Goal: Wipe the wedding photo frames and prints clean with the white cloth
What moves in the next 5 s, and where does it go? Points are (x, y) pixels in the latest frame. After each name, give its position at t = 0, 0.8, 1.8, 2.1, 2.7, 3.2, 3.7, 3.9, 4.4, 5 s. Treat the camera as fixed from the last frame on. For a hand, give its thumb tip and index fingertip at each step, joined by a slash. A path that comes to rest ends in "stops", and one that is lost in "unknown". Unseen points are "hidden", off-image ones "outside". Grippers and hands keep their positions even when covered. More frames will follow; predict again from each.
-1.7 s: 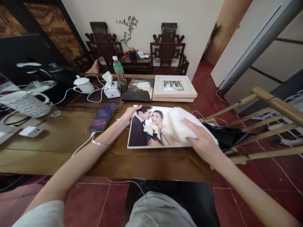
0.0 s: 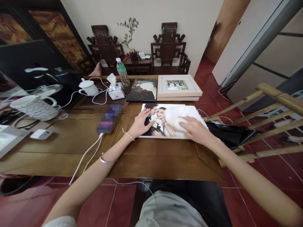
white cloth: (184, 120) (185, 125) (183, 123) (178, 103) (179, 122) (178, 118) (173, 109) (171, 104) (177, 133) (171, 116)
right hand: (188, 130)/(177, 127) (191, 138)/(178, 135) (191, 135)/(179, 133) (181, 112)/(172, 109) (184, 133)/(172, 131) (179, 129)/(169, 129) (170, 119)/(163, 119) (167, 110)/(163, 111) (179, 146)/(166, 146) (170, 127)/(160, 125)

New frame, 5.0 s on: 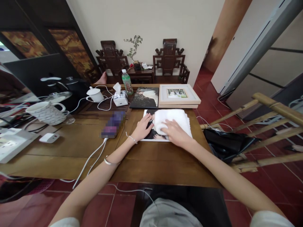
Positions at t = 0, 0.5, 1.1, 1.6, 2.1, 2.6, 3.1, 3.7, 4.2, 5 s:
white cloth: (172, 122) (169, 120) (184, 139) (179, 110) (182, 135) (175, 123) (178, 121) (177, 134) (173, 126) (171, 127)
right hand: (171, 133)/(161, 131) (170, 129)/(161, 129) (191, 154)/(177, 154) (184, 116)/(178, 117) (189, 147)/(178, 148) (173, 132)/(166, 132) (182, 131)/(169, 128) (178, 148)/(165, 148) (172, 139)/(162, 137) (170, 141)/(160, 139)

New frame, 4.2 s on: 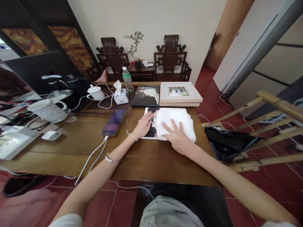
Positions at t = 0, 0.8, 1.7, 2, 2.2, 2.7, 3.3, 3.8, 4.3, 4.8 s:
white cloth: (175, 125) (172, 126) (170, 134) (182, 121) (162, 110) (170, 107) (187, 132) (179, 109) (185, 132) (180, 110)
right hand: (174, 138)/(163, 136) (172, 140)/(161, 138) (171, 148)/(161, 150) (181, 131)/(171, 129) (163, 116)/(156, 116) (167, 109)/(163, 109) (196, 147)/(182, 146) (186, 117)/(175, 117) (197, 145)/(183, 145) (185, 113)/(175, 113)

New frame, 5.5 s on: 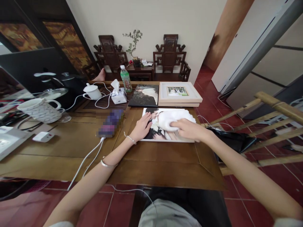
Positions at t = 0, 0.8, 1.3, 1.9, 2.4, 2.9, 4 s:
white cloth: (176, 120) (181, 140) (175, 113) (183, 125) (160, 128) (175, 117) (211, 103)
left hand: (151, 122)/(154, 115) (151, 122)/(153, 115) (150, 122)/(153, 115) (151, 122)/(153, 116) (143, 116)/(146, 107) (155, 124)/(157, 117) (154, 124)/(156, 118)
right hand: (181, 130)/(171, 131) (190, 155)/(175, 156) (172, 124)/(164, 122) (179, 138)/(169, 134) (156, 143)/(148, 142) (172, 125)/(165, 124) (210, 119)/(207, 116)

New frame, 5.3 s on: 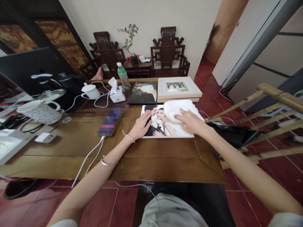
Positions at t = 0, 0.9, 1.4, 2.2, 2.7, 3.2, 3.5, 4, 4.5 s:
white cloth: (181, 111) (178, 106) (186, 133) (186, 130) (172, 112) (173, 117) (177, 137) (167, 107) (177, 137)
right hand: (187, 122)/(175, 119) (184, 115)/(175, 112) (195, 146)/(181, 147) (193, 145)/(179, 146) (171, 121)/(165, 119) (174, 130)/(163, 128) (180, 152)/(165, 151) (166, 116)/(158, 115) (187, 151)/(169, 150)

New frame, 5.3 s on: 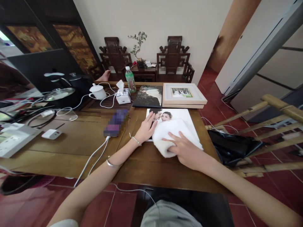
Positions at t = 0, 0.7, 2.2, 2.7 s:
white cloth: (175, 136) (161, 109) (189, 127) (184, 119)
left hand: (156, 120)/(157, 114) (157, 124)/(161, 119) (156, 123)/(158, 117) (156, 124)/(158, 117)
right hand: (182, 151)/(166, 152) (162, 116)/(154, 115) (196, 141)/(182, 139) (191, 130)/(179, 128)

